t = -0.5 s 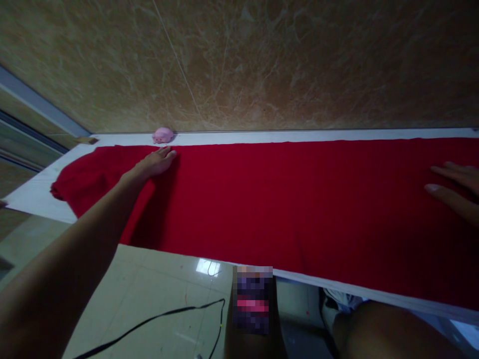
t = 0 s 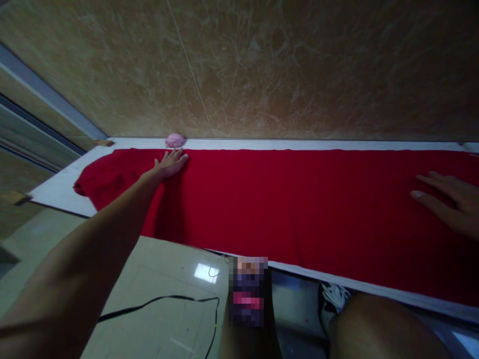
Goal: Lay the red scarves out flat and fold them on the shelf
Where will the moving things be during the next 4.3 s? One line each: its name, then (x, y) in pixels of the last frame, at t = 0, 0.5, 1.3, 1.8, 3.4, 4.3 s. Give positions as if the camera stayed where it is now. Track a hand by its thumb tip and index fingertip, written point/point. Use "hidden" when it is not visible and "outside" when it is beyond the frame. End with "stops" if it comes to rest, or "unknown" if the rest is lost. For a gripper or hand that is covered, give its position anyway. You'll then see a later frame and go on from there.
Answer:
red fringed scarf: (269, 204) (268, 203) (253, 202) (255, 204) (265, 202) (265, 201)
left hand: (190, 154)/(182, 149) (182, 177)/(181, 168) (158, 167)/(159, 161) (166, 159)/(161, 151) (223, 167)/(219, 157) (222, 167)/(219, 157)

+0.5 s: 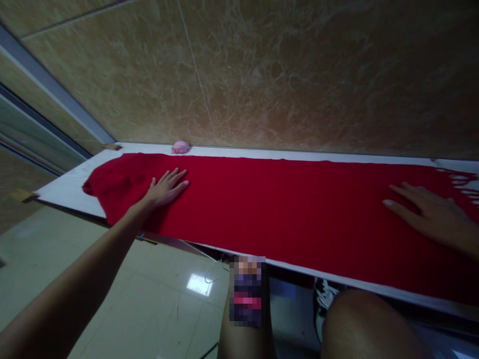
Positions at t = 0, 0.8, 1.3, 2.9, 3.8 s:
red fringed scarf: (266, 207) (251, 205) (254, 207) (263, 206) (263, 204)
left hand: (186, 181)/(185, 172) (164, 170)/(164, 165) (172, 163)/(167, 156) (225, 172)/(221, 163) (224, 172)/(221, 163)

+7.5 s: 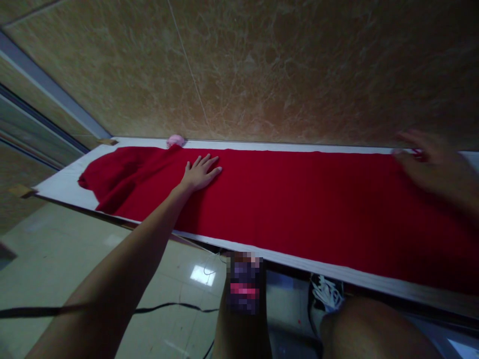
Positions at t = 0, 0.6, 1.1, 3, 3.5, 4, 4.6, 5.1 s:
red fringed scarf: (260, 199) (261, 200) (261, 200) (264, 201) (263, 201) (253, 201) (250, 197) (250, 197)
right hand: (370, 159)/(368, 143) (379, 170)/(377, 162) (410, 164)/(415, 160) (400, 163)/(408, 159) (398, 158)/(408, 155) (310, 165)/(314, 155) stops

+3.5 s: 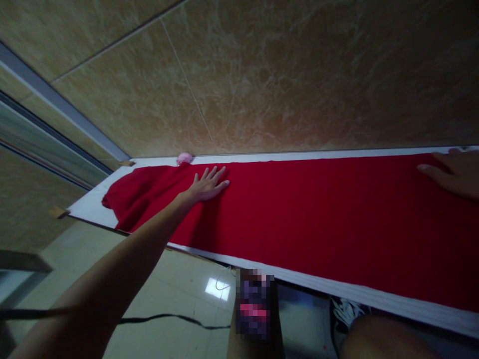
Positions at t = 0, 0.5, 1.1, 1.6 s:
red fringed scarf: (271, 211) (261, 213) (258, 208) (258, 208)
left hand: (228, 179)/(224, 167) (322, 171)/(316, 160) (321, 174)/(315, 163) unknown
right hand: (418, 158)/(430, 154) (318, 173)/(321, 162) stops

